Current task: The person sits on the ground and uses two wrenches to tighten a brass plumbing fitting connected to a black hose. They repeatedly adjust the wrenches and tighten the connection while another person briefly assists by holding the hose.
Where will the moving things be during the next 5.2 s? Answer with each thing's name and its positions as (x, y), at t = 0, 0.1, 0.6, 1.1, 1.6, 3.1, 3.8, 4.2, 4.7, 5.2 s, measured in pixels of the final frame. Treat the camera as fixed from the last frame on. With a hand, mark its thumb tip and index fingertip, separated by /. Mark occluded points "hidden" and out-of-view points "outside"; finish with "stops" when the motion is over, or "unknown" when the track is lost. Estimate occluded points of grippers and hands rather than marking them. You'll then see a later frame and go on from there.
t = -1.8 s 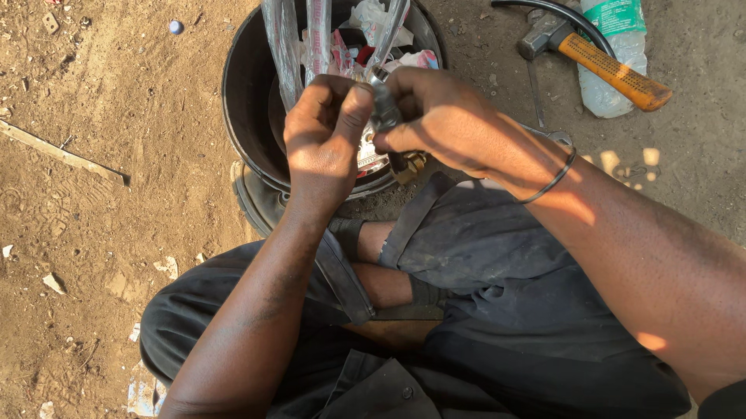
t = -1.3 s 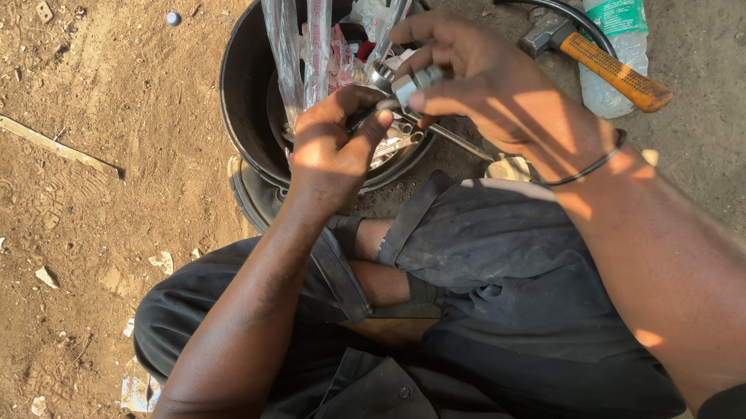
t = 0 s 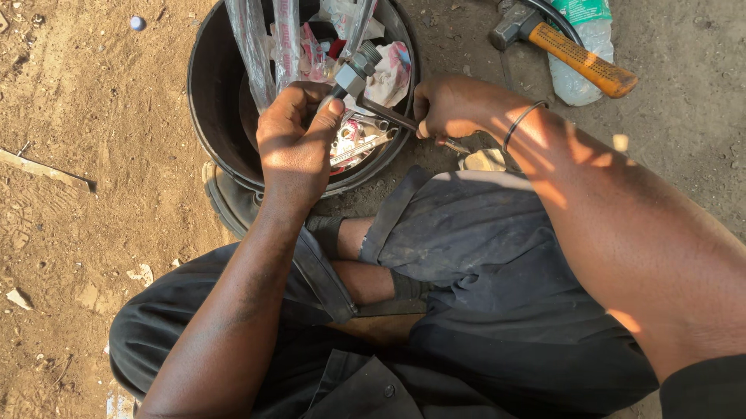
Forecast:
black hose with steel nut and brass end: (333, 97) (335, 100) (379, 129) (454, 102) (463, 77) (471, 80) (470, 78) (470, 79) (461, 83) (443, 98)
threaded steel adapter fitting: (366, 57) (367, 59) (415, 99) (494, 64) (504, 55) (508, 58) (508, 57) (508, 58) (500, 60) (506, 69)
long double ring spanner: (406, 123) (406, 123) (378, 118) (408, 176) stops
open-ended steel wrench: (500, 113) (500, 113) (500, 113) (500, 113) (486, 101) (547, 60) hidden hidden (529, 131) (514, 147)
hammer with orange wooden handle: (564, 50) (564, 50) (564, 50) (539, 54) (529, 83) stops
left hand: (339, 104)/(333, 103) (342, 106)/(338, 106) (381, 137)/(377, 129) (457, 110)/(457, 113) (472, 79)/(466, 85) (471, 79)/(462, 89) (469, 80)/(458, 83) (469, 79)/(459, 79) (460, 87)/(456, 88) (443, 105)/(436, 93)
right hand: (420, 135)/(428, 128) (429, 143)/(440, 135) (416, 152)/(431, 145) (557, 101)/(569, 75) (490, 144)/(489, 130) (542, 118)/(542, 111) (533, 89)/(534, 79) (535, 83)/(536, 79) (552, 150)/(535, 171) (504, 37)/(513, 91)

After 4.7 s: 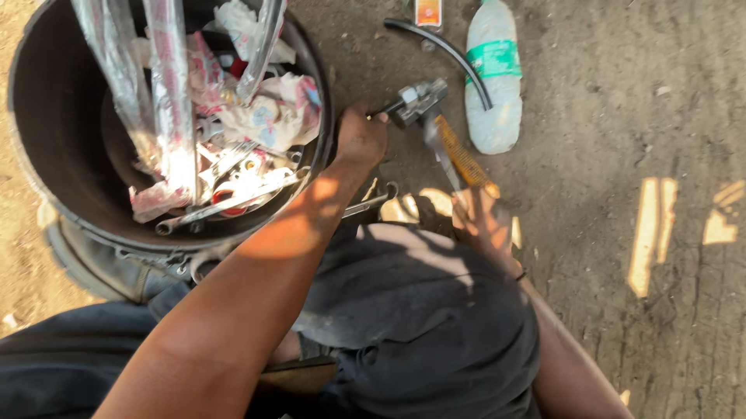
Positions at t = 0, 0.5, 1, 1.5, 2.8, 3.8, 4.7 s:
black hose with steel nut and brass end: (387, 109) (361, 145) (242, 159) (259, 169) (252, 182) (265, 170) (281, 168)
threaded steel adapter fitting: (424, 91) (425, 123) (293, 134) (306, 151) (295, 158) (364, 183) (365, 180)
open-ended steel wrench: (449, 170) (432, 200) stops
left hand: (385, 114)/(382, 113) (360, 155)/(353, 139) (280, 162)/(265, 135) (293, 177)/(280, 147) (283, 185)/(258, 136) (284, 191)/(278, 158) (300, 174)/(285, 133)
right hand: (469, 190)/(454, 206) (424, 90)/(432, 142) (268, 119)/(277, 134) (300, 128)/(305, 148) (299, 191)/(280, 156) (307, 149)/(310, 156) (309, 127)/(314, 160)

